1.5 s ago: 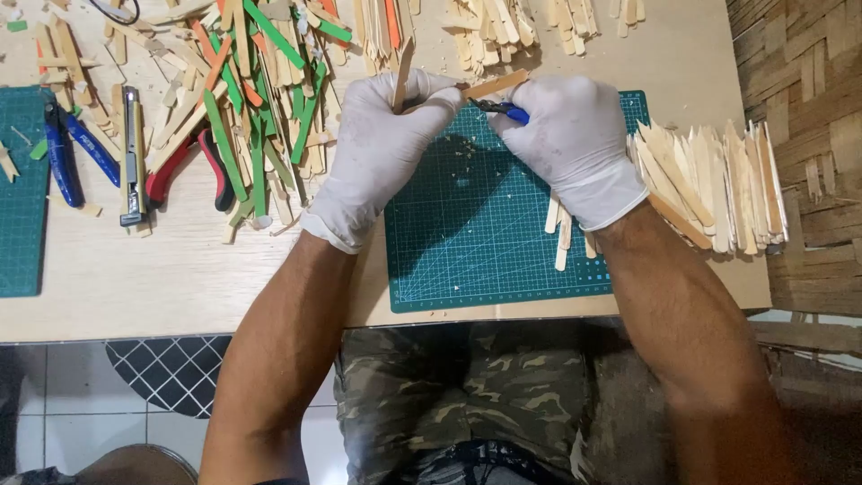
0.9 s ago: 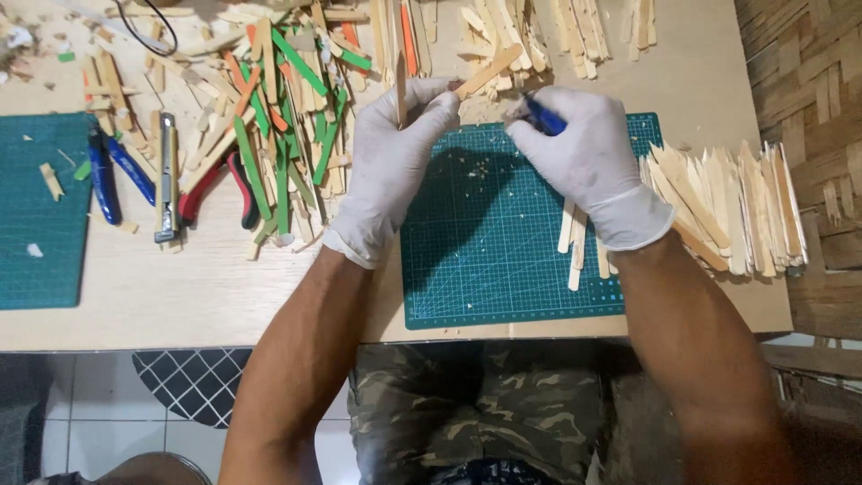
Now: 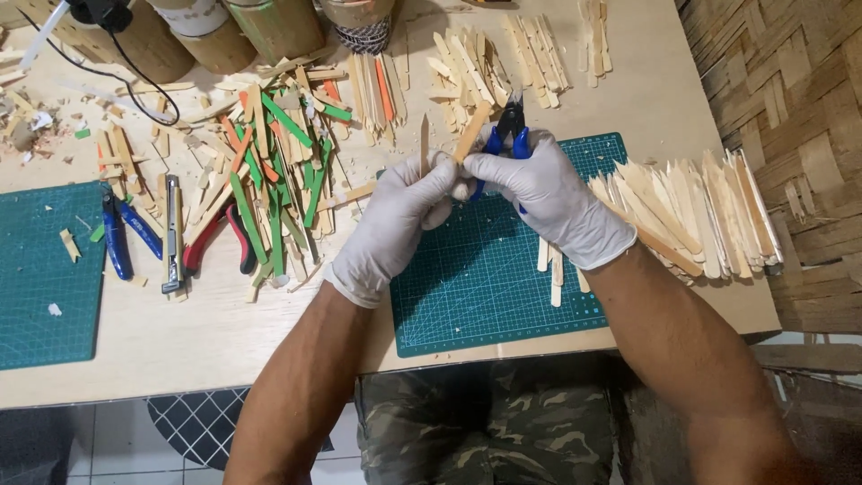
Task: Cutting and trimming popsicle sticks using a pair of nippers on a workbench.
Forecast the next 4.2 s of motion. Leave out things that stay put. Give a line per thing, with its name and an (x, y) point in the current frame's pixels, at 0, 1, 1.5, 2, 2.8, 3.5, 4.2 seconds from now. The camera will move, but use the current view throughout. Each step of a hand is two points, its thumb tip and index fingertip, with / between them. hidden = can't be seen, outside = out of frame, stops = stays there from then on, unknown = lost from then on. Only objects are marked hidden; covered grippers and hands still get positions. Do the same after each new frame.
blue-handled nippers: (508, 132) (558, 101) (536, 117) (500, 144) (491, 165) (485, 173) (484, 175)
pointed wooden popsicle stick: (466, 141) (481, 140) (429, 133) (423, 126) (448, 121) (455, 125) (458, 127)
pointed wooden popsicle stick: (424, 147) (414, 144) (380, 147) (387, 143) (398, 152) (408, 155) (411, 157)
left hand: (463, 155)/(466, 169) (462, 160)/(451, 158) (435, 145)/(426, 140) (441, 136)/(438, 115) (454, 151)/(450, 137) (450, 159)/(452, 144) (452, 161)/(453, 138)
right hand: (445, 159)/(455, 151) (494, 110)/(501, 106) (461, 141)/(477, 135) (442, 172)/(453, 163) (461, 156)/(488, 188) (468, 175)/(471, 173) (470, 173)/(470, 166)

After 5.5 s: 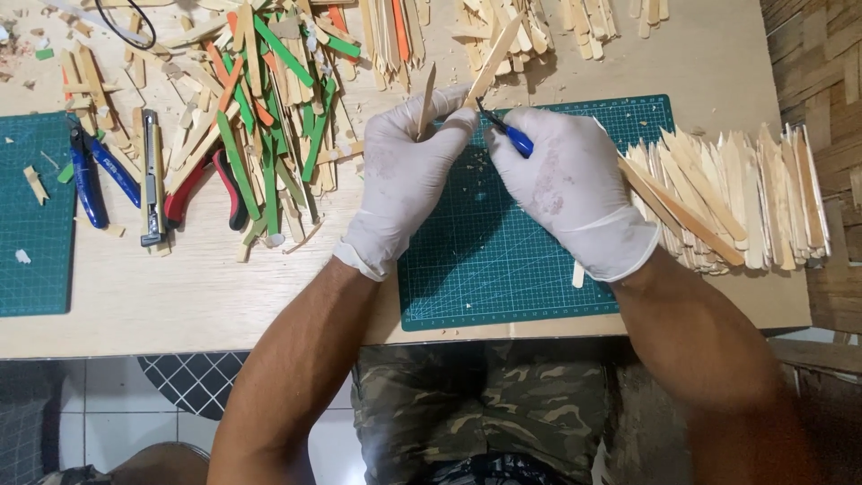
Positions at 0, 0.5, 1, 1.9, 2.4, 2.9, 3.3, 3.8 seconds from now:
blue-handled nippers: (509, 133) (505, 128) (523, 115) (502, 127) stops
pointed wooden popsicle stick: (486, 74) (490, 69) (481, 62) (470, 58) (479, 70) stops
left hand: (477, 118)/(478, 92) (472, 115)/(475, 86) (472, 107)/(473, 83) (461, 108)/(467, 98) (472, 108)/(481, 112) (476, 113)/(482, 112) (481, 111)/(486, 105) (474, 117)/(483, 107)
right hand: (497, 133)/(504, 126) (492, 124)/(512, 139) (492, 109)/(508, 131) (489, 131)/(491, 120) (491, 128)/(493, 121) (497, 132)/(498, 119) (492, 127)/(498, 122) (487, 126)/(505, 128)

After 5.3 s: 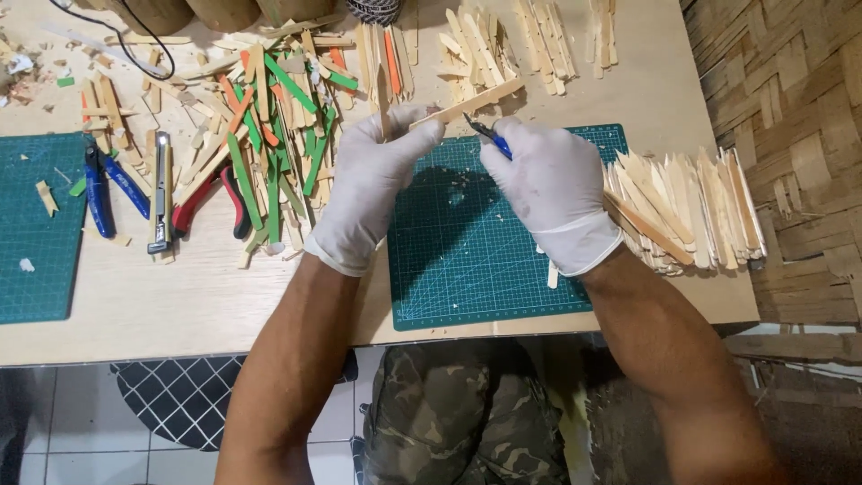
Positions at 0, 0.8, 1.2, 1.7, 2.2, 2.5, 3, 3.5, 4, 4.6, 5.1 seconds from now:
blue-handled nippers: (493, 137) (493, 149) (494, 150) (495, 149) (494, 148) (492, 144) (491, 132) (502, 126) (558, 91) (570, 94) (558, 95)
pointed wooden popsicle stick: (469, 104) (470, 118) (470, 119) (474, 126) (472, 124) (472, 122) (473, 115) (458, 99) (469, 110) (469, 103) (457, 121)
pointed wooden popsicle stick: (382, 106) (405, 105) (402, 104) (409, 107) (406, 105) (405, 104) (402, 103) (384, 97) (398, 101) (372, 90) (401, 99)
left hand: (446, 127)/(440, 113) (437, 116)/(438, 113) (436, 115)/(435, 118) (440, 121)/(445, 113) (439, 119)/(436, 122) (437, 116)/(434, 124) (433, 113)/(438, 104) (421, 104)/(421, 110) (436, 111)/(439, 114) (402, 95)/(422, 79) (456, 123)/(454, 124)
right hand: (483, 142)/(501, 141) (475, 148)/(482, 136) (473, 151)/(482, 139) (476, 151)/(488, 151) (477, 150)/(492, 147) (471, 145)/(499, 146) (474, 134)/(517, 131) (499, 128)/(513, 114) (508, 94)/(514, 98) (512, 97)/(516, 87) (489, 105)/(499, 89)

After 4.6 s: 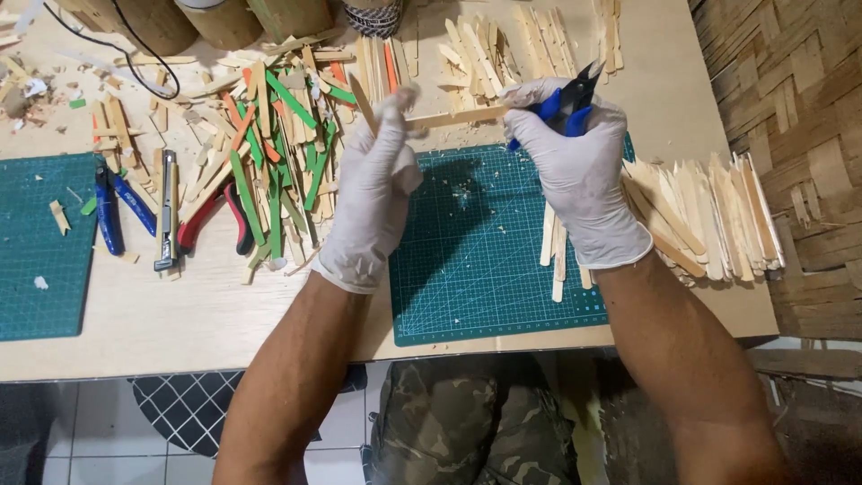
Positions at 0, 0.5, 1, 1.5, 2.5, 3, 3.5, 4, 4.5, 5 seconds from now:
blue-handled nippers: (568, 105) (556, 105) (490, 149) (481, 151) (475, 152) (474, 152) (473, 151) (478, 146) (506, 131) (491, 144)
pointed wooden popsicle stick: (465, 116) (453, 135) (428, 113) (442, 119) (441, 121) (440, 120) (440, 120) (443, 116) (472, 97) (460, 111)
pointed wooden popsicle stick: (365, 106) (395, 114) (370, 110) (385, 113) (385, 116) (385, 117) (385, 119) (390, 116) (408, 152) (403, 136)
left hand: (394, 111)/(416, 93) (451, 137)/(450, 138) (416, 98)/(418, 122) (430, 116)/(426, 139) (433, 120)/(430, 137) (432, 122)/(431, 136) (430, 124)/(431, 138) (429, 122)/(438, 131) (370, 110)/(438, 115) (455, 128)/(463, 119)
right hand: (508, 109)/(512, 98) (485, 118)/(494, 101) (469, 142)/(479, 142) (459, 146)/(478, 153) (462, 150)/(474, 159) (462, 151)/(472, 158) (461, 151)/(471, 157) (469, 144)/(476, 154) (496, 125)/(504, 147) (474, 139)/(493, 154)

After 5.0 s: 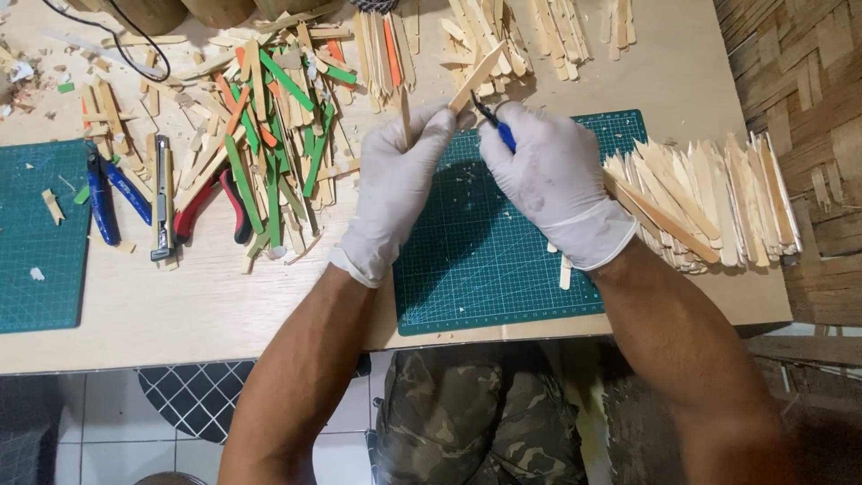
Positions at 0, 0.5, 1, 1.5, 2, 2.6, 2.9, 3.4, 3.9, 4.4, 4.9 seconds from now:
blue-handled nippers: (498, 125) (484, 132) (488, 135) (482, 133) stops
pointed wooden popsicle stick: (466, 90) (460, 97) (450, 90) stops
left hand: (461, 109)/(469, 99) (455, 113)/(456, 99) (450, 105)/(453, 87) (439, 110)/(442, 93) (440, 111)/(446, 99) stops
right hand: (480, 121)/(500, 136) (464, 127)/(484, 146) (469, 144)/(476, 121) (464, 133)/(471, 117) (467, 137)/(477, 128) (471, 137)/(478, 129) (471, 139)/(478, 133) (473, 138)/(482, 137) (473, 135)/(482, 129) (472, 137)/(480, 136) (472, 138)/(480, 136)

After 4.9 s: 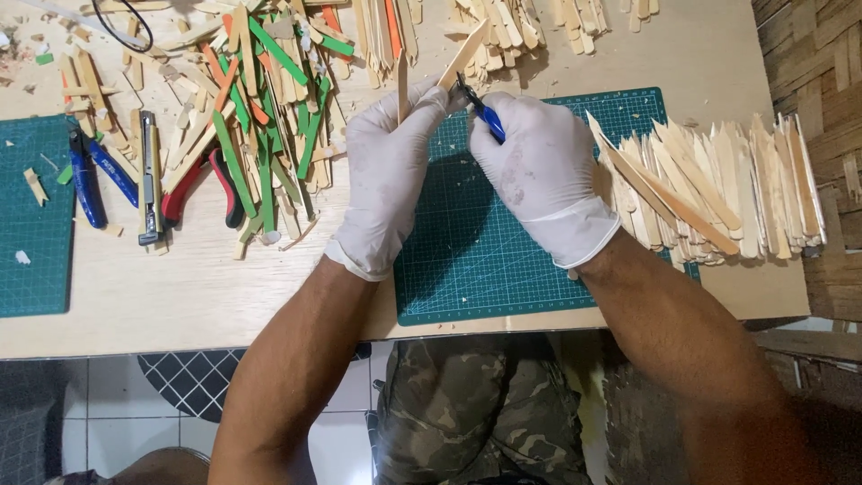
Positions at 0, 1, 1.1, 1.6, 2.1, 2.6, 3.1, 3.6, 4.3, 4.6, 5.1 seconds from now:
blue-handled nippers: (485, 113) (486, 111) (485, 110) (497, 106) (494, 108) (501, 101) (519, 116) (512, 117) stops
pointed wooden popsicle stick: (454, 69) (449, 63) (449, 62) (469, 64) (467, 70) (464, 64) (465, 87) (473, 102) stops
pointed wooden popsicle stick: (401, 88) (395, 86) (396, 85) (425, 101) (422, 104) (405, 86) (390, 83) (403, 88) stops
left hand: (445, 95)/(454, 80) (438, 85)/(448, 73) (440, 83)/(449, 71) (452, 92)/(455, 103) (449, 97)/(444, 116) (449, 86)/(447, 99) (450, 100)/(442, 98) (458, 111)/(455, 108) stops
right hand: (478, 118)/(486, 115) (430, 154)/(480, 137) (431, 154)/(481, 136) (457, 101)/(491, 121) (468, 95)/(500, 127) (470, 107)/(490, 79) (486, 123)/(515, 114) (488, 124)/(517, 115) (490, 126)/(508, 108) stops

